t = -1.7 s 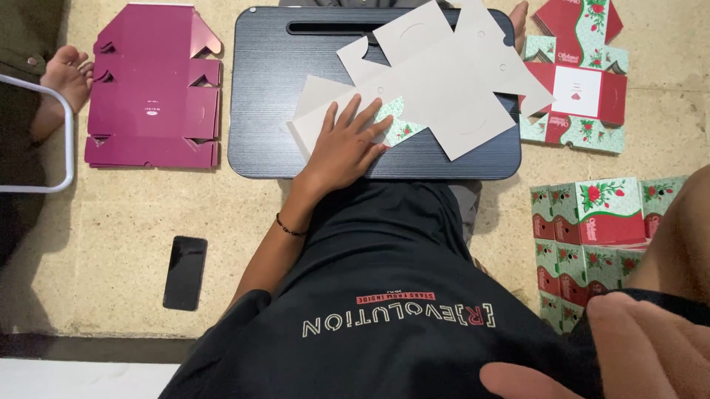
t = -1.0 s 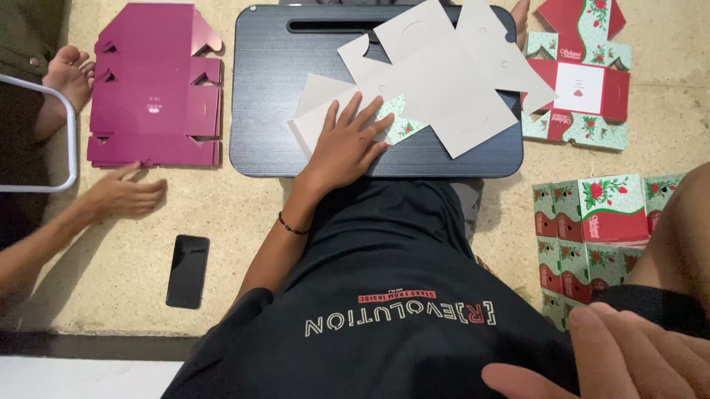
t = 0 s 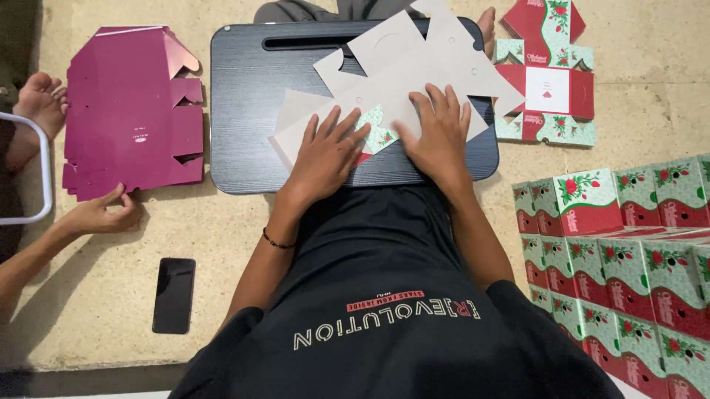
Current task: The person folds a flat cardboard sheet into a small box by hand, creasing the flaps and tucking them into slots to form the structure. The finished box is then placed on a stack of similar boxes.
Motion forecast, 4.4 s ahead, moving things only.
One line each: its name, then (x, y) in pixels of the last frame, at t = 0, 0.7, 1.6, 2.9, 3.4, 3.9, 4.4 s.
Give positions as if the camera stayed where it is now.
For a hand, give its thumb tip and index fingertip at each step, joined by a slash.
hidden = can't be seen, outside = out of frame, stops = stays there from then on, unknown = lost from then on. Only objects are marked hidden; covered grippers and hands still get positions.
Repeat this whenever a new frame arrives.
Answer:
red and green floral cardboard box blank with white inside: (398, 99) (399, 99) (397, 97) (384, 104) (376, 101) (369, 104) (363, 106)
left hand: (359, 151)/(370, 129) (359, 151)/(369, 128) (359, 152)/(370, 129) (349, 162)/(349, 139) (345, 164)/(358, 144) (368, 137)/(362, 116) (366, 138)/(369, 119)
right hand: (394, 124)/(411, 97) (369, 141)/(398, 99) (397, 125)/(417, 93) (441, 144)/(460, 106) (435, 117)/(456, 85) (390, 125)/(423, 92) (418, 110)/(442, 88)

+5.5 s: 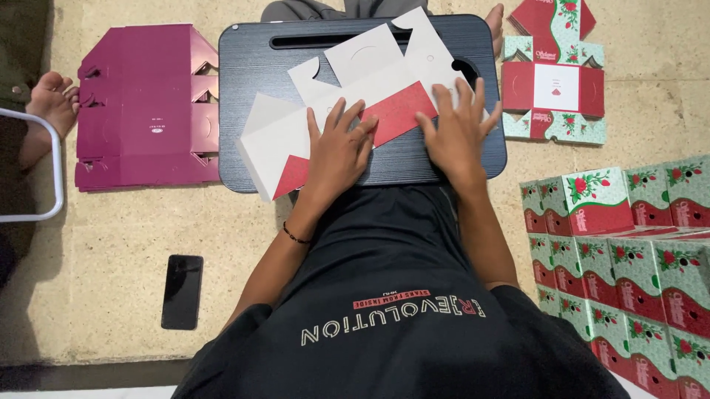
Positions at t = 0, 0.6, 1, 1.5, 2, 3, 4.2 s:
red and green floral cardboard box blank with white inside: (369, 103) (368, 103) (368, 102) (367, 104) (366, 107) (314, 121) (315, 122)
left hand: (371, 136)/(378, 120) (373, 137)/(379, 120) (373, 137)/(378, 121) (372, 137)/(377, 122) (370, 136)/(372, 130) (379, 136)/(398, 114) (385, 140)/(393, 113)
right hand: (418, 118)/(435, 91) (418, 114)/(435, 79) (376, 137)/(422, 82) (427, 126)/(454, 83) (477, 125)/(472, 106) (400, 136)/(420, 96) (401, 133)/(419, 88)

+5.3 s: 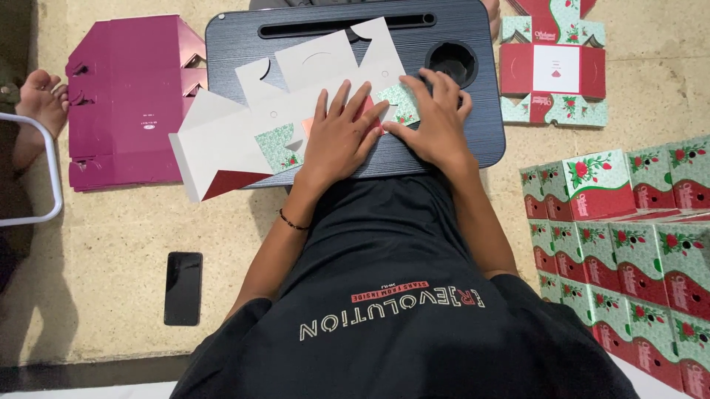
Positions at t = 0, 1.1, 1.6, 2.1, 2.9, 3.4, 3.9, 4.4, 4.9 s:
red and green floral cardboard box blank with white inside: (306, 113) (307, 113) (315, 100) (316, 74) (339, 62) (350, 69) (347, 69) stops
left hand: (380, 130)/(385, 102) (367, 115)/(356, 100) (359, 129)/(367, 116) (359, 117)/(343, 95) (369, 131)/(362, 92) (361, 142)/(373, 108) (375, 150)/(369, 112) (375, 149)/(362, 101) (375, 149)/(360, 102)
right hand: (385, 125)/(401, 82) (410, 118)/(421, 80) (413, 133)/(416, 132) (399, 117)/(410, 114) (436, 91)/(447, 81) (378, 171)/(363, 130) (384, 152)/(406, 133) (381, 138)/(402, 91) (382, 143)/(392, 87)

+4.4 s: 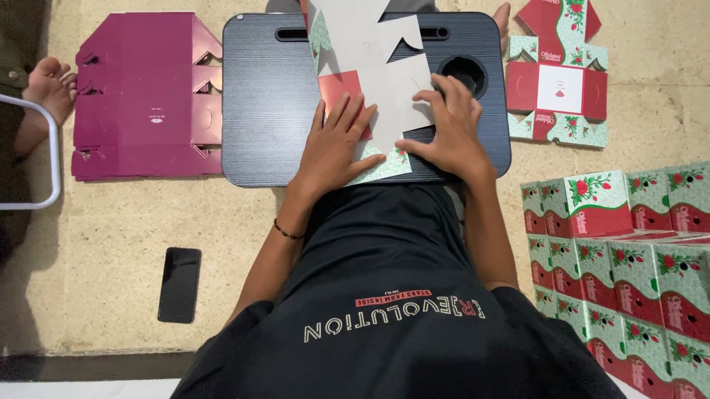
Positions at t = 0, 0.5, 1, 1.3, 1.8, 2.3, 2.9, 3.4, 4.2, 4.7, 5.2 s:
red and green floral cardboard box blank with white inside: (363, 75) (359, 78) (358, 77) (358, 77) (359, 78) (360, 77) (363, 68) (388, 84) (394, 91) stops
left hand: (386, 156)/(375, 109) (386, 156)/(373, 110) (385, 156)/(376, 113) (385, 157)/(377, 113) (385, 156)/(376, 115) (387, 156)/(378, 117) (357, 152)/(356, 121) (361, 118)/(363, 101) (372, 145)/(376, 124) stops
right hand: (392, 146)/(415, 102) (393, 151)/(405, 97) (396, 154)/(407, 100) (398, 162)/(405, 101) (399, 174)/(401, 103) (404, 115)/(433, 79) (400, 123)/(414, 89) (383, 157)/(382, 139) (373, 146)/(391, 95) (374, 144)/(398, 90) (376, 141)/(401, 87)

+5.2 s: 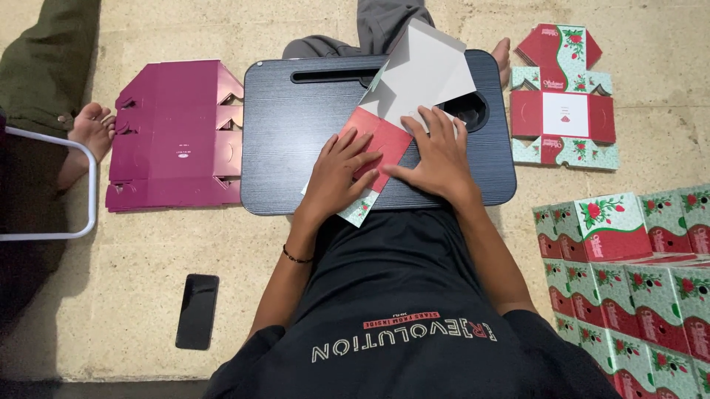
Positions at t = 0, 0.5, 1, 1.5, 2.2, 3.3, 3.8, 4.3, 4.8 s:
red and green floral cardboard box blank with white inside: (397, 124) (396, 124) (397, 124) (397, 124) (398, 127) (385, 143) stops
left hand: (377, 173)/(380, 156) (378, 172)/(380, 156) (377, 173)/(380, 156) (377, 173)/(380, 156) (384, 199)/(378, 159) (377, 156)/(378, 119) (373, 149)/(391, 123) (387, 157)/(393, 147) (387, 158)/(394, 145)
right hand: (382, 170)/(404, 120) (386, 162)/(409, 108) (407, 138)/(411, 113) (407, 138)/(410, 113) (414, 142)/(441, 105) (401, 163)/(408, 125) (402, 160)/(425, 114) (412, 161)/(418, 119) (403, 165)/(415, 118)

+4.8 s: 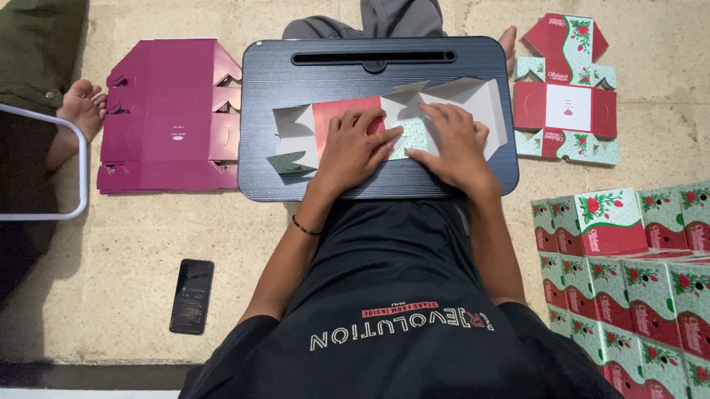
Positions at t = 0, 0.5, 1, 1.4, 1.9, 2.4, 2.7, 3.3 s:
red and green floral cardboard box blank with white inside: (388, 127) (387, 128) (388, 127) (388, 128) (387, 129) (386, 129) (386, 128) (373, 133)
left hand: (391, 145)/(398, 132) (390, 145)/(398, 132) (390, 145)/(398, 133) (390, 146)/(398, 133) (390, 146)/(399, 133) (390, 145)/(398, 133) (390, 148)/(396, 134) (381, 155)/(382, 142)
right hand: (407, 153)/(420, 105) (388, 155)/(410, 109) (408, 150)/(426, 105) (411, 153)/(424, 105) (393, 154)/(407, 113) (446, 183)/(454, 132) (468, 159)/(466, 140) (432, 146)/(478, 92)

